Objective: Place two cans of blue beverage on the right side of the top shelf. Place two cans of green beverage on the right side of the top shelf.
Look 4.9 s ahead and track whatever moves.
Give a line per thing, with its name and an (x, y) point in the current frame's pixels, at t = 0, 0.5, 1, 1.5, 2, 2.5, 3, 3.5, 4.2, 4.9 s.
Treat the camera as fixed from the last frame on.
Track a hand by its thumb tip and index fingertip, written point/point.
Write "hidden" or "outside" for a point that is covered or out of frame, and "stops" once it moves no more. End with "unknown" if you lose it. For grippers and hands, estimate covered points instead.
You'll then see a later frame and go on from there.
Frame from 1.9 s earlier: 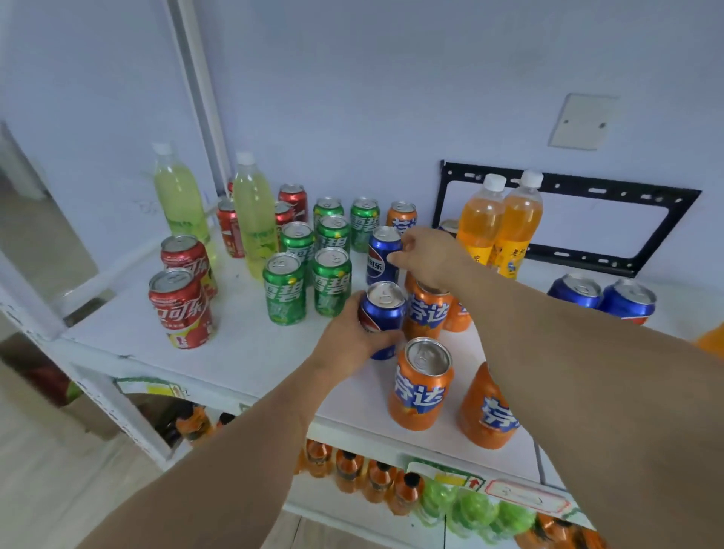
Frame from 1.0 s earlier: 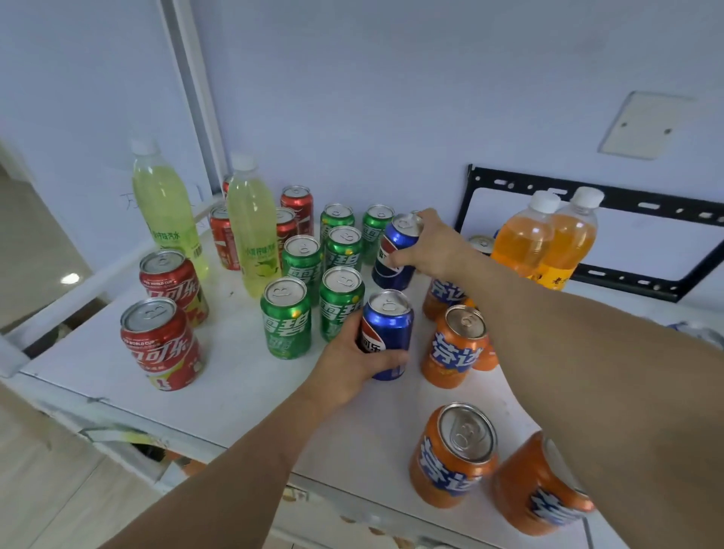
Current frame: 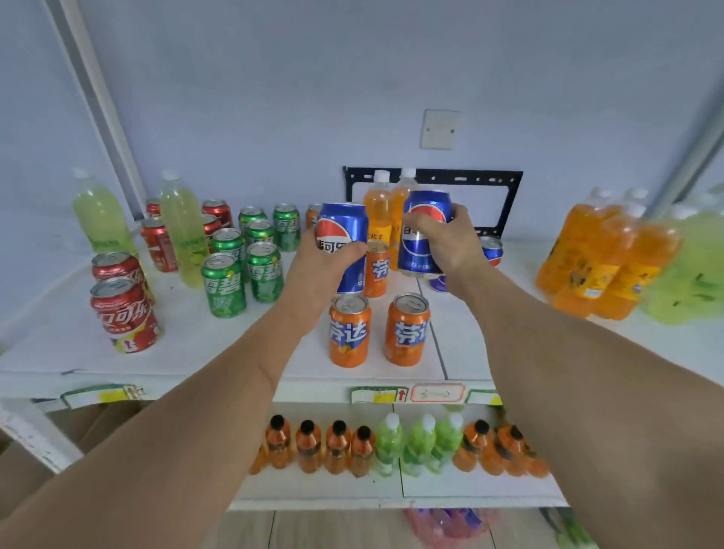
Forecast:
blue Pepsi can: (342, 247) (471, 317) (481, 298) (463, 293) (455, 285) stops
blue Pepsi can: (424, 231) (520, 299) (510, 292) (500, 283) stops
left hand: (367, 248)/(343, 231) (494, 317)/(465, 297) (496, 299)/(467, 285) (478, 296)/(450, 279) (474, 296)/(444, 272) (471, 305)/(443, 292) (487, 347)/(471, 345) (350, 388)/(344, 394) (215, 324)/(202, 328) (238, 275)/(208, 251)
right hand: (403, 218)/(432, 208) (500, 290)/(520, 277) (496, 295)/(504, 274) (490, 293)/(496, 270) (517, 320)/(513, 322) (516, 323)/(510, 320) (526, 341)/(518, 337) (413, 344)/(411, 345) (264, 265)/(276, 261) (236, 254)/(266, 249)

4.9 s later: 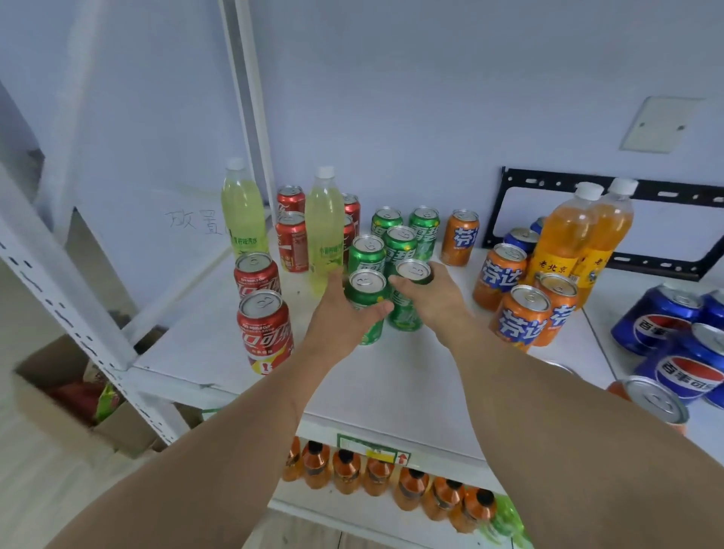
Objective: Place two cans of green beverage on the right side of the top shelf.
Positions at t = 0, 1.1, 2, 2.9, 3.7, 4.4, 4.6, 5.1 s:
green Sprite can: (365, 306) (359, 368) (356, 362) stops
green Sprite can: (409, 294) (429, 341) (421, 373) stops
green Sprite can: (400, 248) (400, 248) (400, 248) (400, 248) (400, 255) (422, 283) (425, 299) (428, 307)
left hand: (391, 303)/(354, 265) (381, 384)/(366, 333) (344, 375)/(336, 370) (382, 250)/(374, 233) (387, 261)/(360, 230) (404, 254)/(380, 241) (407, 252)/(389, 238) (403, 258)/(391, 240)
right hand: (388, 274)/(414, 267) (421, 301)/(446, 300) (421, 405)/(443, 404) (423, 251)/(437, 252) (386, 265)/(395, 244) (406, 266)/(430, 258) (410, 288)/(438, 275) (416, 311)/(438, 279)

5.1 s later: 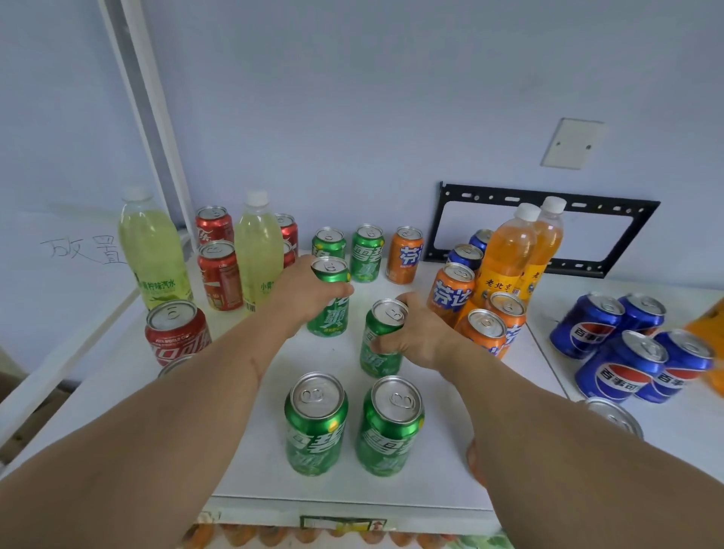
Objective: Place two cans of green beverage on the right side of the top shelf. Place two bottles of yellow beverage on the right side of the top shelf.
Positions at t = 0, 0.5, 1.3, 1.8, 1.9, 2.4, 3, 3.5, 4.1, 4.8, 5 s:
green Sprite can: (328, 297) (325, 316) (338, 339) (331, 339) stops
yellow lemon soda bottle: (154, 256) (154, 256) (154, 256) (154, 256) (154, 256) (154, 256) (156, 231) (204, 168) outside outside outside
yellow lemon soda bottle: (259, 251) (259, 251) (259, 251) (259, 251) (259, 251) (259, 251) (278, 246) (413, 236) outside outside outside
left hand: (354, 290)/(338, 271) (353, 313)/(330, 288) (356, 349)/(337, 308) (308, 275)/(297, 268) (282, 275)/(269, 272) (165, 246)/(87, 217) (187, 242)/(153, 214) (262, 196)/(205, 131) unknown
right hand: (374, 348)/(391, 307) (380, 320)/(396, 299) (386, 303)/(396, 285) (343, 291)/(351, 281) (320, 286)/(328, 274) (234, 253)/(300, 224) (252, 245)/(301, 233) (374, 213)/(443, 202) outside outside outside

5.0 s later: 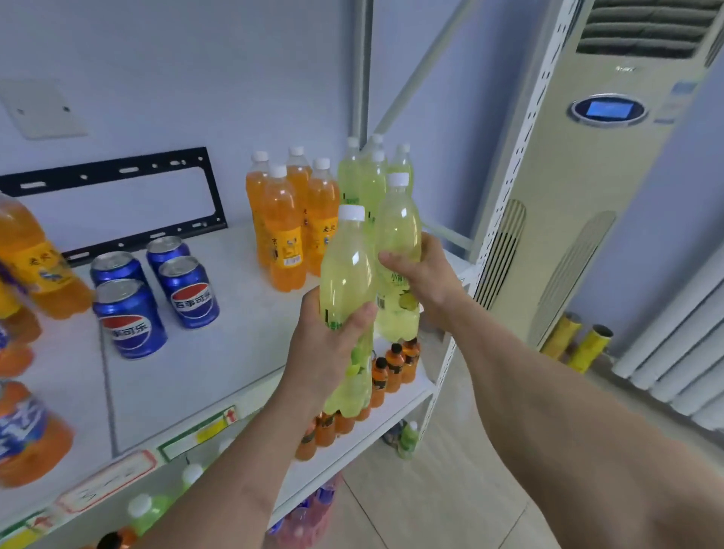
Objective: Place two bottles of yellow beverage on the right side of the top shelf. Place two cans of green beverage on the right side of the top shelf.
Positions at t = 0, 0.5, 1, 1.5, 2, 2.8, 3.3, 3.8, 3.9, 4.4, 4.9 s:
yellow lemon soda bottle: (348, 311) (441, 242) (437, 232) (423, 219) (411, 216) (408, 221) (408, 221) hidden hidden hidden hidden
yellow lemon soda bottle: (397, 258) (442, 206) (432, 207) (429, 210) (429, 210) (429, 210) (429, 210) hidden hidden hidden hidden
left hand: (374, 301)/(344, 281) (455, 232)/(423, 227) (450, 224)/(417, 222) (442, 218)/(405, 211) (433, 220)/(393, 213) (406, 312)/(402, 314) (317, 440)/(314, 447) outside outside outside outside
right hand: (373, 253)/(401, 240) (434, 208)/(442, 193) (429, 211)/(432, 196) (445, 250)/(445, 246) (453, 262)/(455, 266) (448, 286)/(436, 288) (356, 365)/(334, 362) outside outside outside outside

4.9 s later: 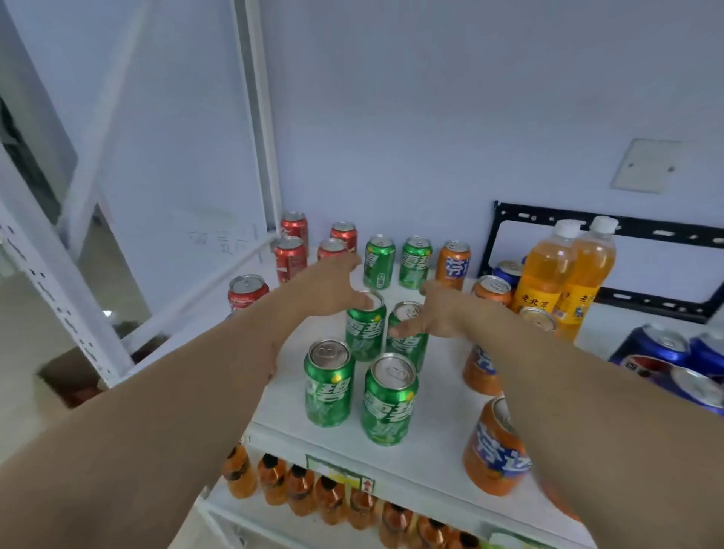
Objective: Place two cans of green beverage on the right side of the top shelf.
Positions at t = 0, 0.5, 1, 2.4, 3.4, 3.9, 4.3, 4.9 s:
green Sprite can: (379, 263) (379, 263) (379, 263) (379, 263) (377, 263) (372, 266) (368, 282) (377, 289)
green Sprite can: (414, 263) (414, 263) (414, 263) (414, 263) (410, 262) (410, 264) (418, 292) (414, 299)
left hand: (374, 301)/(360, 259) (372, 341)/(370, 291) (361, 346)/(362, 305) (366, 258)/(362, 256) (390, 268)/(377, 242) (376, 275)/(381, 248) (370, 292)/(379, 263) (378, 301)/(389, 267)
right hand: (384, 334)/(422, 286) (389, 335)/(416, 301) (399, 333)/(412, 298) (407, 275)/(411, 282) (400, 265)/(425, 241) (402, 267)/(421, 241) (410, 298)/(430, 272) (404, 311)/(429, 271)

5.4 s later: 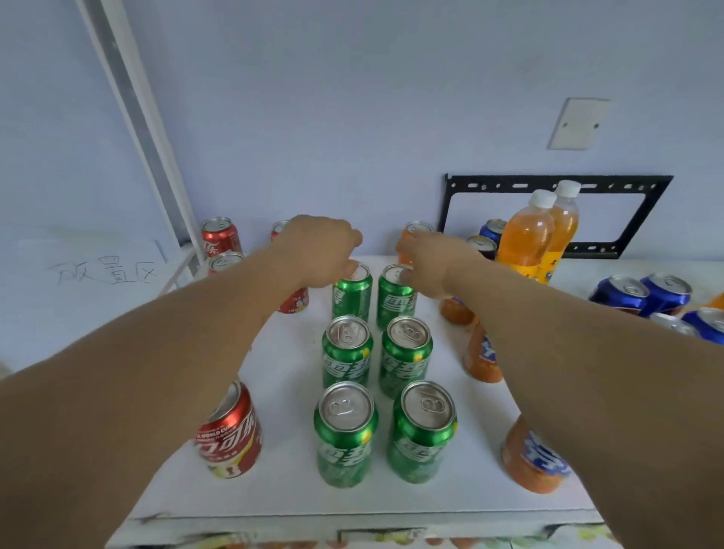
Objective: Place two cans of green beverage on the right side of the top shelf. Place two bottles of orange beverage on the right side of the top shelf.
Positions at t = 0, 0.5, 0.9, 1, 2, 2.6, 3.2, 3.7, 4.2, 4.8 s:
orange soda bottle: (524, 243) (524, 243) (524, 243) (524, 243) (523, 252) (575, 214) outside outside outside outside
orange soda bottle: (554, 232) (554, 232) (554, 232) (554, 232) (551, 245) (614, 198) outside outside outside outside
left hand: (356, 258)/(353, 238) (388, 276)/(370, 268) (494, 307)/(474, 293) (532, 310)/(507, 295) (550, 259)/(538, 248) (613, 217)/(573, 179) outside outside outside outside
right hand: (398, 268)/(401, 249) (446, 285)/(444, 285) (545, 321)/(543, 318) (578, 320)/(573, 318) (540, 254)/(535, 238) (605, 194)/(606, 179) outside outside outside outside

